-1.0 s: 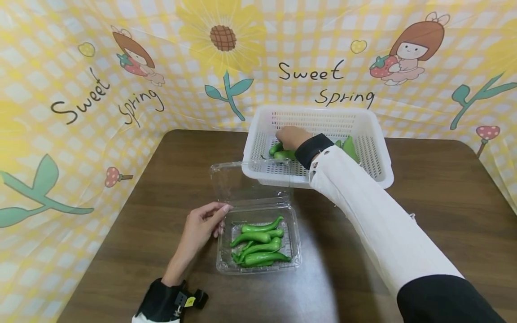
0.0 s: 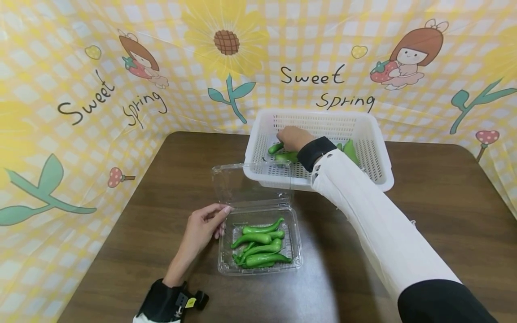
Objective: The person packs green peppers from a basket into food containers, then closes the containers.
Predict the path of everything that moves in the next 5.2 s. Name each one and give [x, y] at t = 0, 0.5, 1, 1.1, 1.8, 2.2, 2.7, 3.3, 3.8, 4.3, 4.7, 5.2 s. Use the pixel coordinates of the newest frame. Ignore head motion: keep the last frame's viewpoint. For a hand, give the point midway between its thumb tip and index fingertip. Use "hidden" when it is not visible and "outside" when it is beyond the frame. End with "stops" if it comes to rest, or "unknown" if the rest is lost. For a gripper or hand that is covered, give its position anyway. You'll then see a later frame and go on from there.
slender green pepper: [277, 147] [276, 139] [279, 138] [281, 138] [299, 139] [308, 145] [319, 158] [287, 201] [265, 216] [254, 220] [249, 222] [247, 223]
right hand: [276, 146] [276, 139] [280, 140] [282, 141] [299, 144] [308, 152] [320, 167] [291, 205] [269, 216] [258, 218] [256, 219] [247, 224]

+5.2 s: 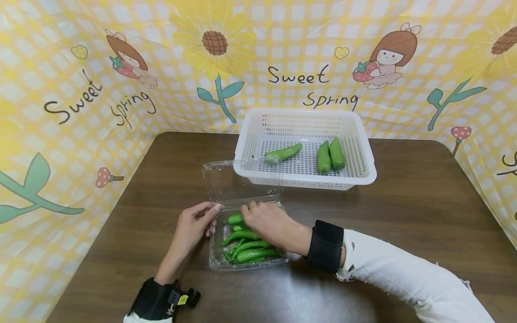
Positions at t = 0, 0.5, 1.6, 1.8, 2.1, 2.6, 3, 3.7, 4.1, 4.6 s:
right hand: [237, 220] [238, 220] [255, 198] [264, 186] [281, 167] [296, 142] [294, 133] [285, 135] [274, 144] [275, 153]

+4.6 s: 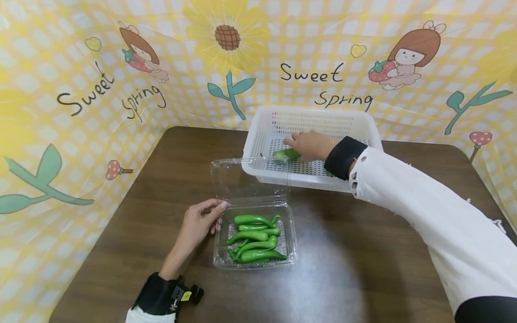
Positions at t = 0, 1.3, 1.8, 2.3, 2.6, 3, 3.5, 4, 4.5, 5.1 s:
large green pepper with curved stem: [288, 155] [294, 156] [300, 150] [314, 142] [319, 142] [329, 145] [335, 156] [316, 186] [283, 208] [258, 217]
right hand: [284, 152] [295, 158] [301, 155] [315, 149] [320, 150] [328, 154] [336, 167] [319, 194] [288, 212] [264, 217]

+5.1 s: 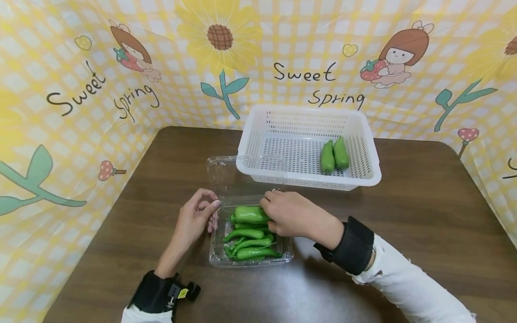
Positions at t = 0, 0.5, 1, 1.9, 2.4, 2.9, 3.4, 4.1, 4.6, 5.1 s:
right hand: [259, 215] [254, 215] [251, 218] [248, 219] [247, 222] [255, 202] [278, 166] [309, 118] [312, 118] [322, 130]

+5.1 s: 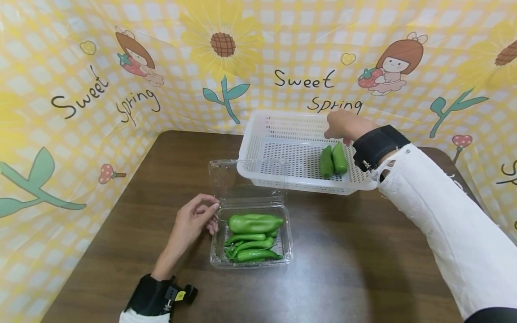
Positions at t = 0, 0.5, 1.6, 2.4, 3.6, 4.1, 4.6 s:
large long green pepper: [339, 159] [339, 159] [337, 164] [333, 159] [332, 147] [328, 157] [312, 180]
right hand: [321, 135] [326, 153] [324, 158] [324, 162] [321, 151] [320, 161] [310, 185]

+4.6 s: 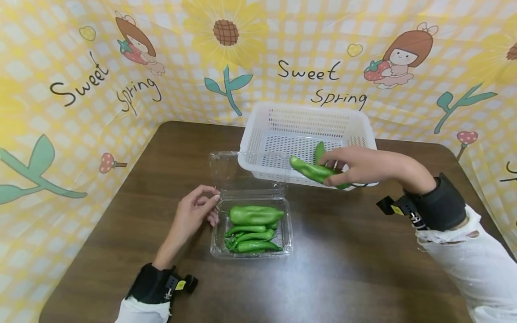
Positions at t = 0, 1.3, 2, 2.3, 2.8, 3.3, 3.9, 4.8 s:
large long green pepper: [318, 173] [259, 223] [251, 232] [247, 239] [247, 234] stops
right hand: [313, 179] [260, 226] [250, 235] [248, 239] [245, 234] [247, 236] [250, 241] [249, 232]

